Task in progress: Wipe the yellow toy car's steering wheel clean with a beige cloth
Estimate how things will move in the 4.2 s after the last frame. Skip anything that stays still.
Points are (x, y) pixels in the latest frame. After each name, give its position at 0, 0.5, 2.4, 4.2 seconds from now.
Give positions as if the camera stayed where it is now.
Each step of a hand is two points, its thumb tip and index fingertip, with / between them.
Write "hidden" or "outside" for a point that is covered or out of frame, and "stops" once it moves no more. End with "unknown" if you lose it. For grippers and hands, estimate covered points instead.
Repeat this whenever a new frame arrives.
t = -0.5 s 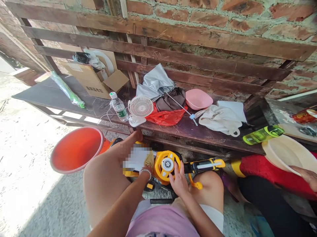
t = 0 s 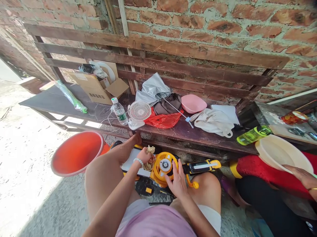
beige cloth: (150, 157) (168, 160) (186, 167) (197, 164)
left hand: (149, 155)/(149, 152) (163, 163)/(165, 159) (159, 167)/(158, 171) (161, 167)/(159, 169)
right hand: (167, 174)/(173, 160) (164, 169)/(167, 153) (187, 166)/(187, 158) (201, 163)/(200, 157)

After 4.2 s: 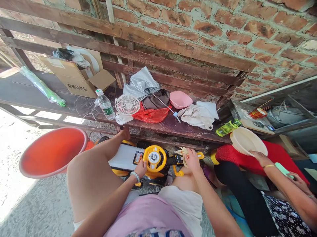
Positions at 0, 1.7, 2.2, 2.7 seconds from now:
beige cloth: (183, 155) hidden (174, 154) (170, 143)
right hand: (187, 154)/(186, 149) (168, 157)/(165, 156) (174, 156)/(174, 155) (170, 141)/(174, 133)

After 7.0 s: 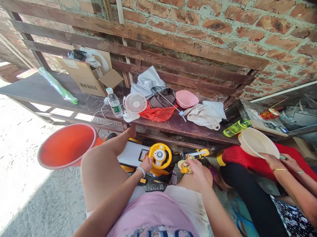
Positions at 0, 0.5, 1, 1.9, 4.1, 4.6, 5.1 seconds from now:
beige cloth: (186, 165) (182, 145) (165, 144) hidden hidden (154, 155) (167, 178)
right hand: (186, 160)/(186, 160) (184, 143)/(187, 137) (163, 147)/(165, 146) (160, 141)/(160, 148) unknown

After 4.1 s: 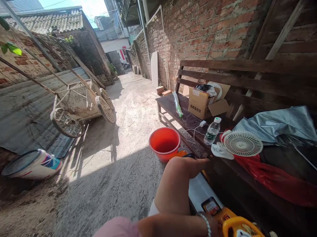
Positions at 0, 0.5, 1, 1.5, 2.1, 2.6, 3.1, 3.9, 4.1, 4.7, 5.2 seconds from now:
beige cloth: hidden (247, 236) outside outside outside outside outside outside outside (253, 220) outside

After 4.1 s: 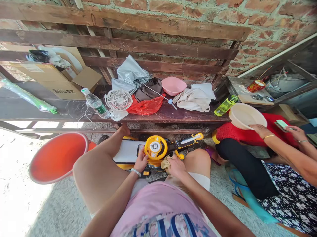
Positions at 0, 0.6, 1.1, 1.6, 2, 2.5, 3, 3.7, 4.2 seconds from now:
beige cloth: (166, 164) (152, 137) (165, 145) (160, 148) (154, 137) (160, 155) (145, 154) (154, 140) (146, 150)
left hand: (149, 153)/(147, 149) (152, 153)/(151, 154) (151, 152)/(151, 153) (152, 154)/(151, 155) stops
right hand: (170, 166)/(167, 163) (154, 139)/(152, 133) (165, 149)/(169, 146) (164, 152)/(162, 145) (157, 141)/(158, 135) (161, 164)/(163, 151) (149, 166)/(146, 158) (157, 143)/(154, 135) (146, 150)/(143, 148)

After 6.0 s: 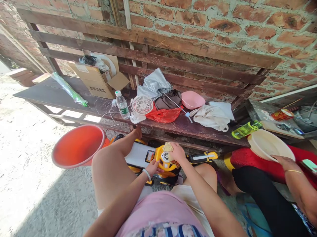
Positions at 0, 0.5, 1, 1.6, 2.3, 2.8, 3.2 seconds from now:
beige cloth: (169, 150) (159, 171) (166, 172) (155, 156) (170, 168) (164, 172) (161, 151)
right hand: (171, 152)/(170, 145) (164, 174)/(162, 167) (173, 175)/(166, 168) (157, 157)/(154, 154) (170, 174)/(173, 161) (169, 177)/(167, 170) (166, 156)/(159, 150)

